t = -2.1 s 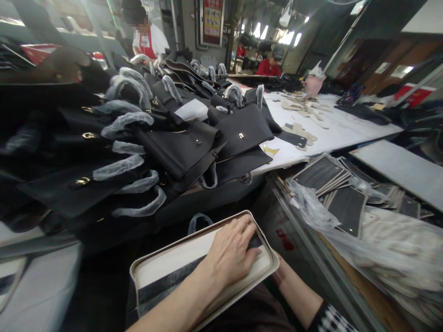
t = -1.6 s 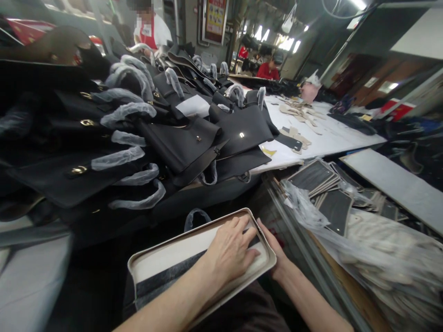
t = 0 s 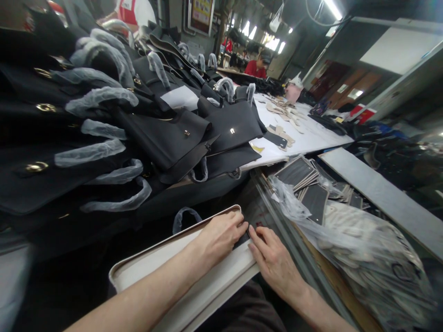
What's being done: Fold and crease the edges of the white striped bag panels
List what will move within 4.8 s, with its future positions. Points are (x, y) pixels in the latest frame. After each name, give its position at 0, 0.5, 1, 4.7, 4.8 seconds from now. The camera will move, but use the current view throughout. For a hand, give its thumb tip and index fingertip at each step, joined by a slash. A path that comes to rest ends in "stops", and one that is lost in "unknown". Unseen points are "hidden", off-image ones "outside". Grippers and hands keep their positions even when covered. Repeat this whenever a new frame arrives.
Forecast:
black bag with white striped panel: (184, 272) (187, 269) (188, 271) (209, 252) (202, 264)
left hand: (238, 233)/(246, 231) (236, 236)/(247, 234) (238, 236)/(247, 235) (225, 228)/(231, 212) (225, 231)/(230, 213)
right hand: (252, 246)/(246, 227) (244, 229)/(253, 226) (246, 233)/(244, 230) unknown

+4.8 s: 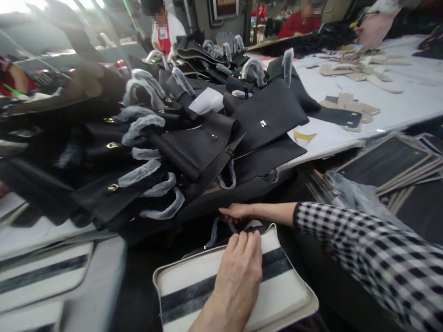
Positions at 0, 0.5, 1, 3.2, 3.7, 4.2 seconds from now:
black bag with white striped panel: (230, 283) (235, 294) (228, 293) (199, 308) (197, 312) (220, 300)
left hand: (253, 253)/(260, 232) (216, 266)/(229, 255) (184, 266)/(191, 262) unknown
right hand: (219, 211)/(226, 222) (216, 236)/(218, 238) (214, 237)/(212, 236) (153, 273)/(179, 280) (152, 280)/(176, 286) (162, 280)/(165, 270)

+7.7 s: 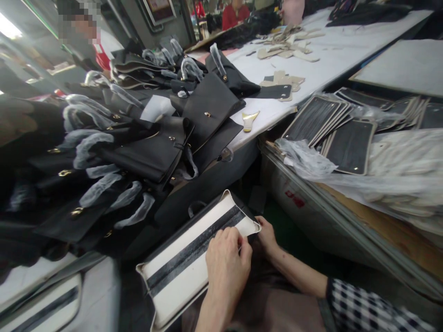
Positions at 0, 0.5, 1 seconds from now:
left hand: (240, 239)/(241, 249) (239, 242)/(241, 251) (223, 259)/(225, 262)
right hand: (255, 223)/(253, 227) (262, 265)/(250, 250) (251, 266)/(241, 247)

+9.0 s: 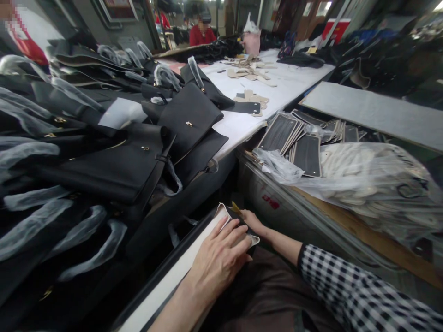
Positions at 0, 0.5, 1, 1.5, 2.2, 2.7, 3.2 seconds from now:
black bag with white striped panel: (186, 277) (190, 271) (189, 272) (190, 273) (189, 270) (189, 264) (188, 259)
yellow curved-edge creasing tool: (237, 210) (290, 227) (286, 251) (271, 247) (266, 248) (261, 247) (256, 244)
left hand: (251, 256)/(255, 242) (252, 256)/(259, 240) (252, 256)/(258, 240) (251, 258)/(258, 239) (250, 256)/(258, 235) (246, 249)/(255, 234) (239, 244)/(249, 233)
right hand: (239, 213)/(241, 214) (290, 236)/(282, 229) (298, 254)/(292, 253) (271, 242)/(276, 249) (262, 242)/(268, 250) (256, 242)/(261, 251) (253, 239)/(258, 250)

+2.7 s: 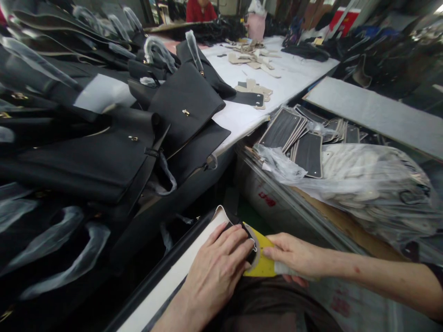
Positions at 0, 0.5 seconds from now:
left hand: (249, 261)/(260, 244) (241, 256)/(253, 243)

